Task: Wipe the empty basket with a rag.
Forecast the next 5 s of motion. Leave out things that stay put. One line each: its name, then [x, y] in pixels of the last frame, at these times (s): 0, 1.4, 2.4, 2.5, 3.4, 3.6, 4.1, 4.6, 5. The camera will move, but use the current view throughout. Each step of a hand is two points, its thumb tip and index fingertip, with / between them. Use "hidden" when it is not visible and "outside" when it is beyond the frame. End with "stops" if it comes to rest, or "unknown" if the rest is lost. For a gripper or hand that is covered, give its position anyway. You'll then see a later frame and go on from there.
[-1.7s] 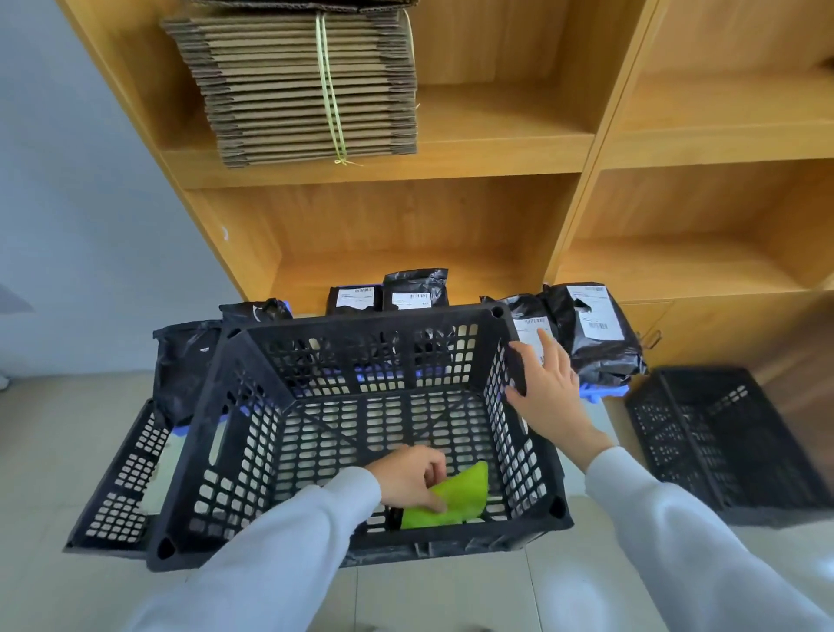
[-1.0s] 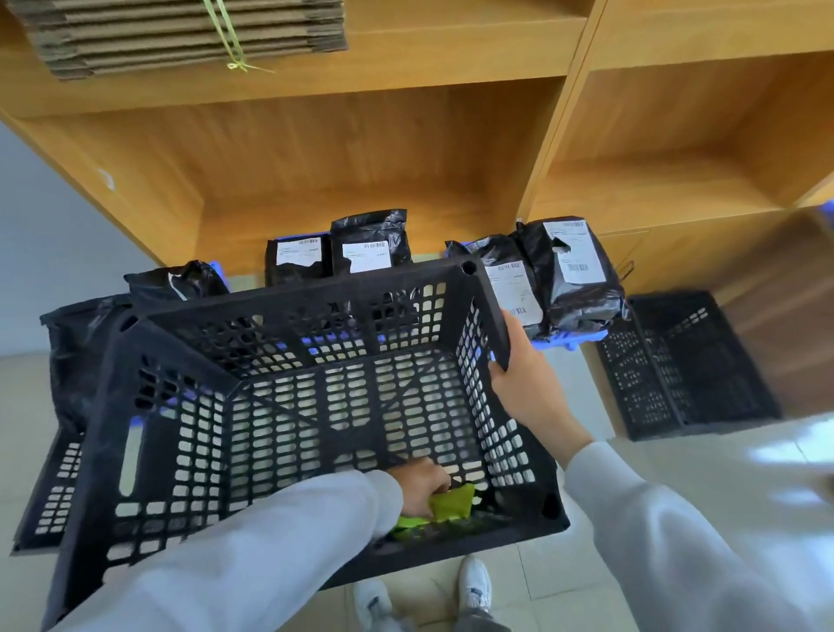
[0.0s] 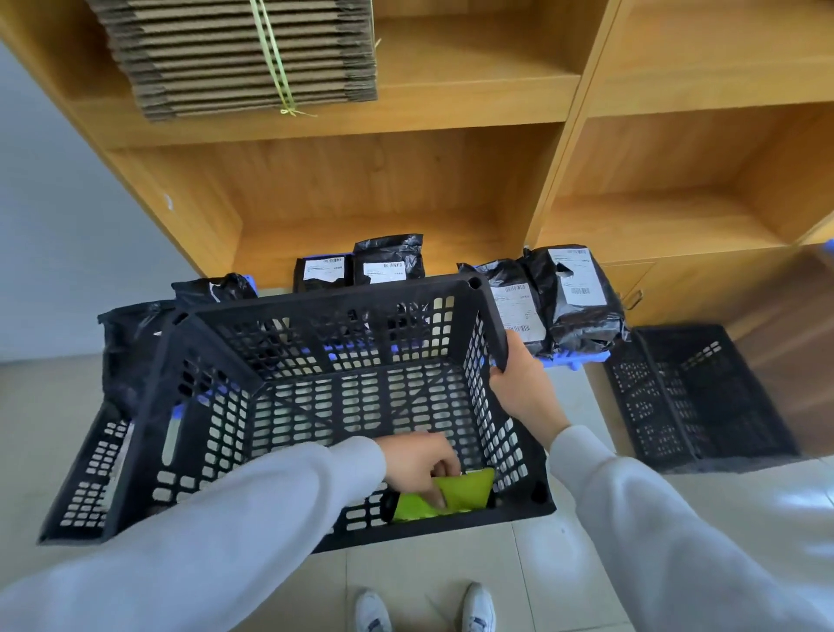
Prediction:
lime green rag: [448, 495] [478, 500] [501, 476] [501, 476] [481, 456] [482, 458] [495, 441] [498, 422] [484, 420]
left hand: [447, 504]/[454, 479] [477, 501]/[481, 481] [482, 465]/[491, 462] [480, 465]/[491, 461] [476, 456]/[455, 440] [481, 461]/[466, 440] [491, 451]/[490, 430] [496, 424]/[494, 414] [479, 421]/[472, 417]
right hand: [500, 370]/[496, 346] [498, 368]/[496, 347] [496, 366]/[494, 350] [492, 364]/[493, 348] [488, 332]/[488, 321] stops

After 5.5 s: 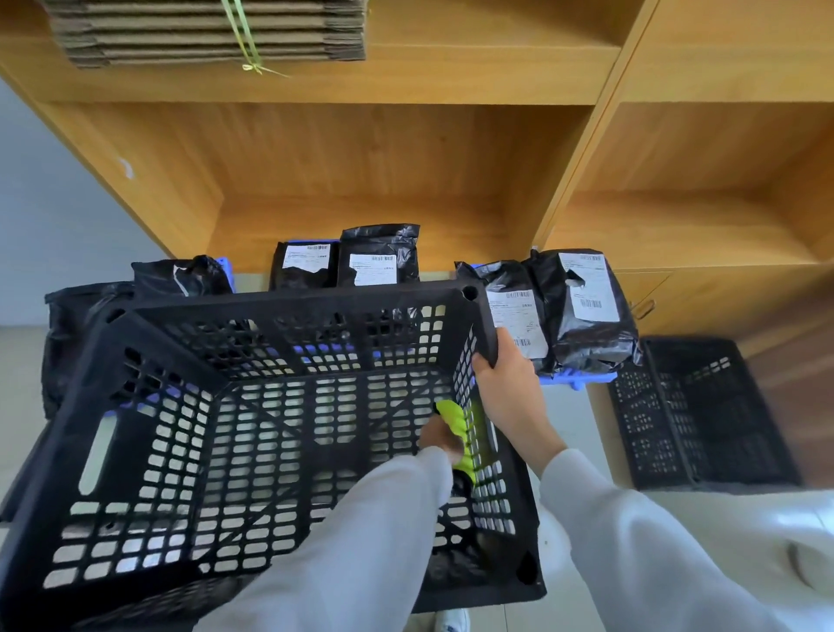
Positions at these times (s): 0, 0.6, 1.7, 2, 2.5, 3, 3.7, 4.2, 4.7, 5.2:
lime green rag: [457, 435] [465, 424] [453, 399] [452, 401] [462, 378] [468, 360] [450, 378] [450, 376] [458, 342] [442, 331]
left hand: [448, 436]/[443, 431] [457, 427]/[455, 417] [447, 398]/[441, 400] [450, 405]/[439, 402] [455, 376]/[454, 375] [465, 353]/[459, 353] [445, 381]/[437, 374] [443, 374]/[440, 370] [451, 337]/[445, 328] [436, 325]/[430, 323]
right hand: [478, 353]/[480, 348] [478, 355]/[482, 348] [497, 336]/[487, 356] [499, 335]/[490, 361] [500, 340]/[488, 350] [495, 336]/[484, 350] [497, 332]/[485, 359] stops

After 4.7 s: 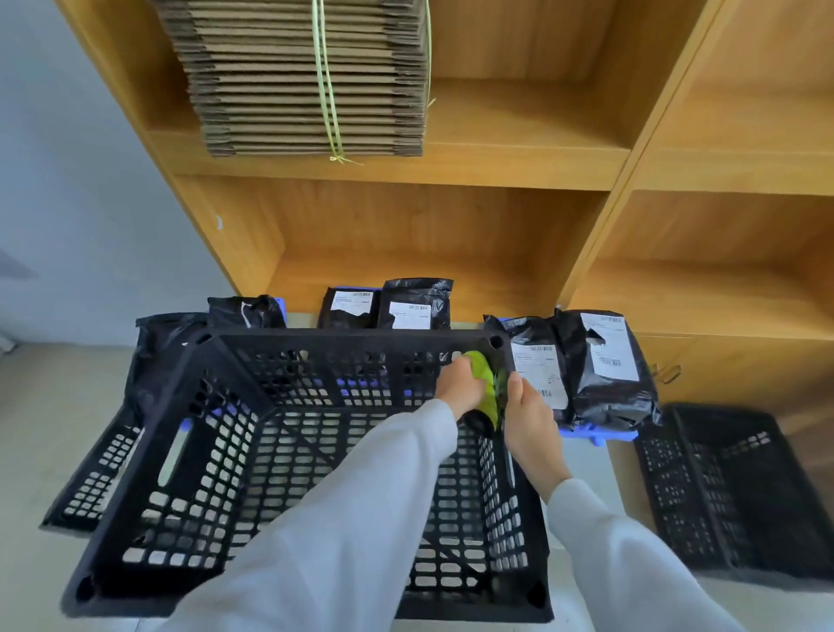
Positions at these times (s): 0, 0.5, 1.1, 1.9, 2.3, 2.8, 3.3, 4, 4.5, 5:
lime green rag: [483, 386] [470, 374] [432, 415] [441, 408] [441, 391] [441, 347] [430, 365] [404, 405] [402, 392] [392, 351]
left hand: [478, 380]/[472, 372] [465, 368]/[460, 366] [433, 418]/[423, 411] [445, 409]/[439, 414] [452, 389]/[448, 394] [452, 345]/[440, 349] [440, 364]/[426, 366] [412, 405]/[404, 407] [410, 387]/[402, 398] [392, 350]/[400, 356]
right hand: [516, 380]/[504, 395] [517, 374]/[498, 395] [485, 318]/[481, 330] [501, 344]/[495, 331] [498, 332]/[492, 330] [503, 337]/[497, 326] [490, 328]/[491, 335] [487, 325]/[490, 348] [484, 322]/[489, 349] [485, 328]/[487, 340]

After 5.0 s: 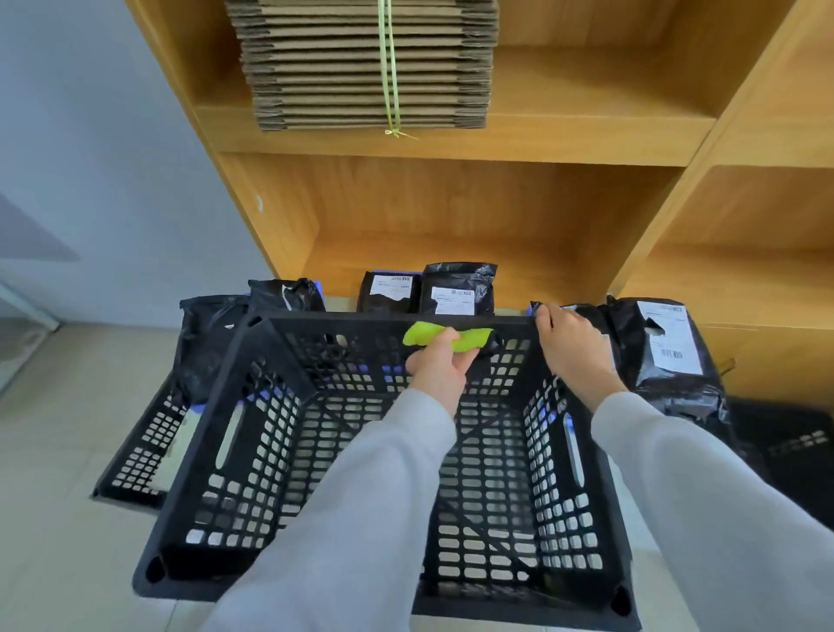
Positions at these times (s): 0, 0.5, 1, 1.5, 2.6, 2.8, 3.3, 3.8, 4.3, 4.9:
lime green rag: [447, 337] [425, 345] [417, 376] [410, 391] [375, 332] [374, 352] [367, 387] [367, 384] [347, 349] [330, 336]
left hand: [448, 337]/[454, 343] [441, 347]/[424, 349] [428, 373]/[414, 379] [418, 387]/[410, 392] [385, 326]/[372, 333] [384, 349]/[366, 355] [376, 385]/[364, 385] [375, 381]/[368, 385] [355, 349]/[344, 351] [339, 337]/[330, 337]
right hand: [548, 315]/[548, 328] [487, 303]/[484, 303] [476, 323]/[477, 326] [460, 300]/[476, 325] [481, 319]/[468, 297] [481, 319]/[466, 291] [476, 310]/[473, 304] [492, 335]/[481, 320] [478, 315]/[465, 291] [395, 312]/[390, 312]

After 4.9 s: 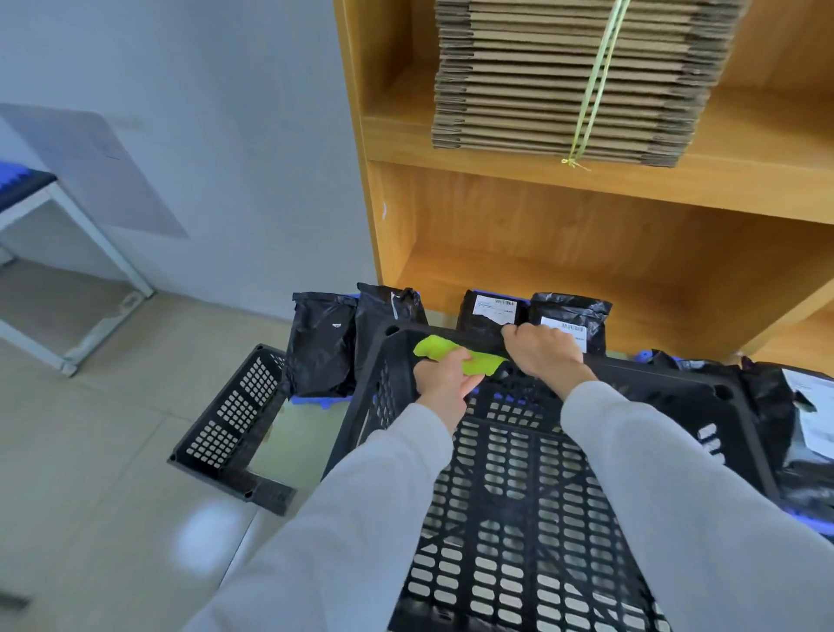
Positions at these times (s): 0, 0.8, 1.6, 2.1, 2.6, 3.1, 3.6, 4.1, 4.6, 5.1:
lime green rag: [460, 356] [447, 407] [438, 377] [425, 340] [425, 373] [425, 402] [430, 416] [443, 436] [467, 484] [466, 470]
left hand: [471, 359]/[458, 357] [452, 407]/[433, 407] [443, 376]/[434, 379] [425, 341]/[419, 343] [420, 372]/[422, 381] [424, 398]/[421, 409] [434, 423]/[426, 424] [440, 443]/[439, 440] [466, 486]/[458, 452] [364, 382]/[379, 346]
right hand: [532, 343]/[523, 341] [533, 342]/[524, 335] [540, 349]/[526, 345] [537, 349]/[525, 344] [539, 352]/[525, 342] [533, 340]/[525, 338] [538, 347]/[523, 335] [510, 329]/[500, 329] [461, 491]/[464, 458] [471, 466]/[477, 458]

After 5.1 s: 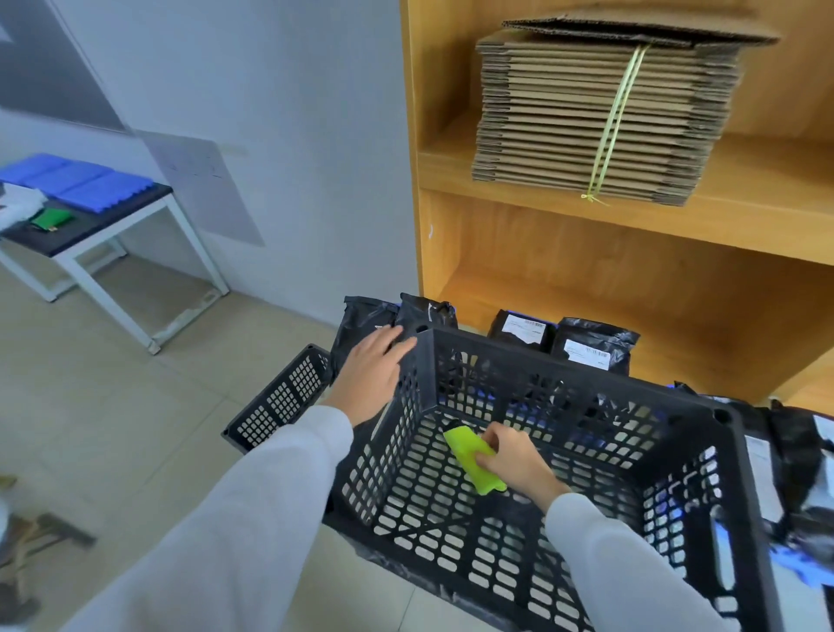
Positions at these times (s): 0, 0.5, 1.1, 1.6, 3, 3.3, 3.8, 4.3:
lime green rag: [473, 459] [469, 426] [437, 418] [423, 432] [419, 522] [434, 481] [458, 432] [441, 437]
left hand: [393, 364]/[409, 337] [392, 367]/[393, 345] stops
right hand: [478, 456]/[484, 449] [474, 426]/[478, 416] [450, 437]/[446, 430] [446, 455]/[427, 435] [421, 509]/[408, 499] [435, 470]/[428, 461] [477, 435]/[470, 425] [452, 457]/[446, 441]

